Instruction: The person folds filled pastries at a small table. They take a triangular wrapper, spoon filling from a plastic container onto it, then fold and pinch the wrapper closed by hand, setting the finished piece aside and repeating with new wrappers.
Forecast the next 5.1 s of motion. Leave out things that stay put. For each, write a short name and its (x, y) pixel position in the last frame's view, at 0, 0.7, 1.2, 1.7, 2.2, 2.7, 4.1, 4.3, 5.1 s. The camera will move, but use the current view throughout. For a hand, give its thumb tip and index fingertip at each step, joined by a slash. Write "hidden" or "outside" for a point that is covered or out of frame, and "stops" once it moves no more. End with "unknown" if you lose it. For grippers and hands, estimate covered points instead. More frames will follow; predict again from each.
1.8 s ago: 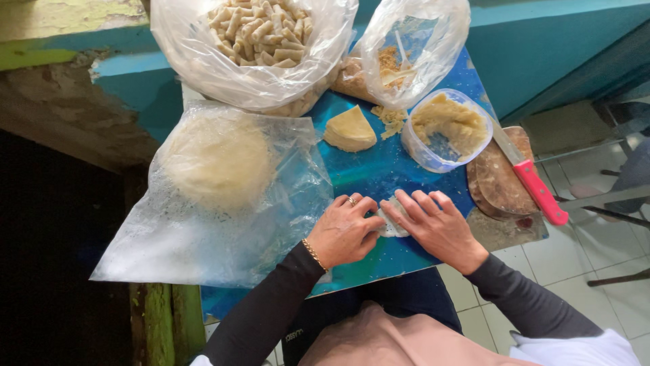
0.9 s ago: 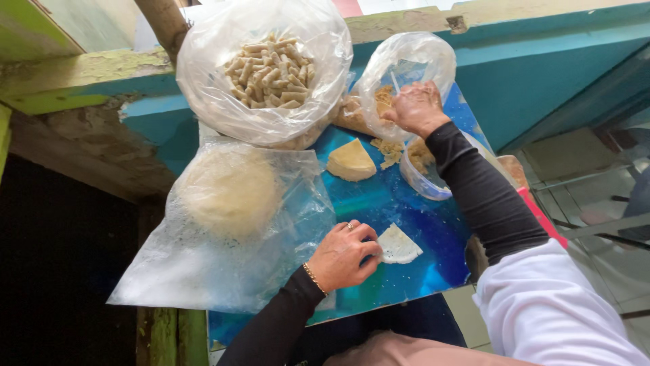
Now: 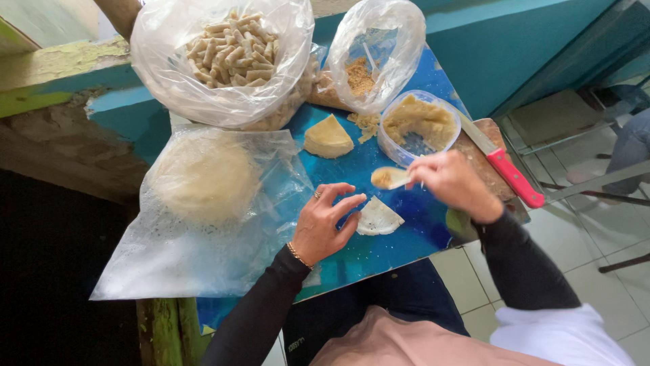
triangular pastry wrapper: (378, 218) (380, 217) (380, 220) (381, 220) (376, 218) (376, 218) (373, 210) (374, 209) (374, 203)
small white plastic spoon: (399, 178) (397, 212) (413, 193) (372, 76) (368, 81) stops
left hand: (356, 215)/(361, 199) (365, 241)/(379, 222) (367, 240)/(373, 213) (358, 224)/(362, 212) (356, 225)/(352, 224) (371, 238)/(371, 222) (370, 215)/(367, 214) (370, 213)/(367, 212) (365, 203)/(367, 194)
right hand: (418, 173)/(411, 179) (408, 213)/(409, 208) (428, 191)/(424, 189) (378, 87)/(369, 77) (396, 223)/(400, 219) (383, 236)/(388, 221) (379, 223)/(382, 214) (378, 217)/(381, 212) (379, 220)/(379, 208)

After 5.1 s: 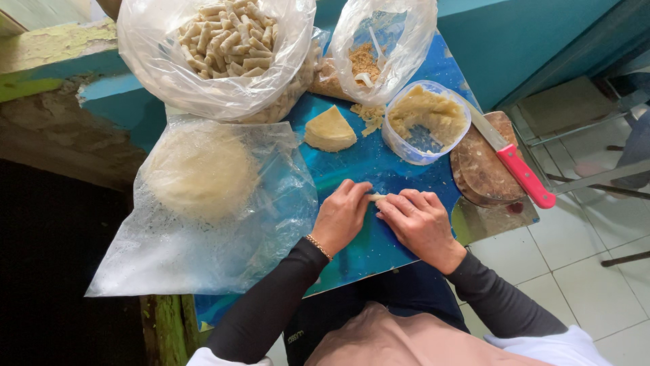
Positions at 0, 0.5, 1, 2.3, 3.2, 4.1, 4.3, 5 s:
triangular pastry wrapper: (376, 197) (364, 135) hidden hidden hidden hidden hidden hidden
triangular pastry wrapper: hidden hidden (322, 131) (380, 212) (382, 218) stops
left hand: (367, 197)/(369, 187) (354, 186)/(359, 180) (347, 178)/(352, 168) (365, 217)/(368, 214) (368, 232)/(363, 227) (366, 230)/(363, 227) stops
right hand: (381, 215)/(381, 202) (372, 137)/(373, 134) (332, 125)/(333, 112) (400, 235)/(384, 217) (411, 158)/(414, 140) (389, 240)/(382, 191) (385, 237)/(376, 199) (414, 144)/(431, 128)

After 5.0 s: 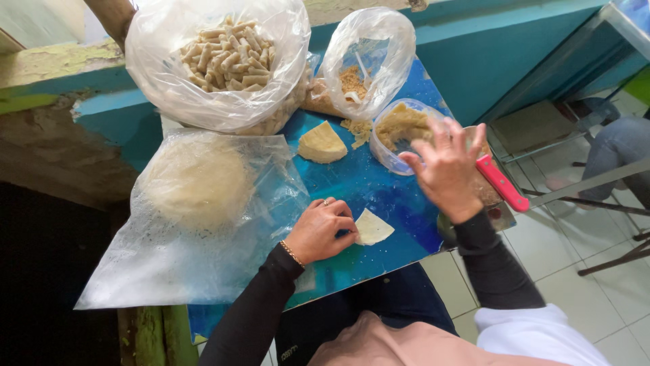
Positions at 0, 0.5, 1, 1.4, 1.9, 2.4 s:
left hand: (354, 238)/(352, 236) (353, 222)/(352, 217) (322, 186)/(323, 166) (306, 169)/(306, 151) (315, 122)/(309, 98) (313, 134)/(309, 113)
right hand: (400, 158)/(415, 143) (410, 143)/(413, 123) (337, 271)/(337, 259) (379, 260)/(384, 249) (404, 144)/(411, 121) (366, 92)/(363, 75)

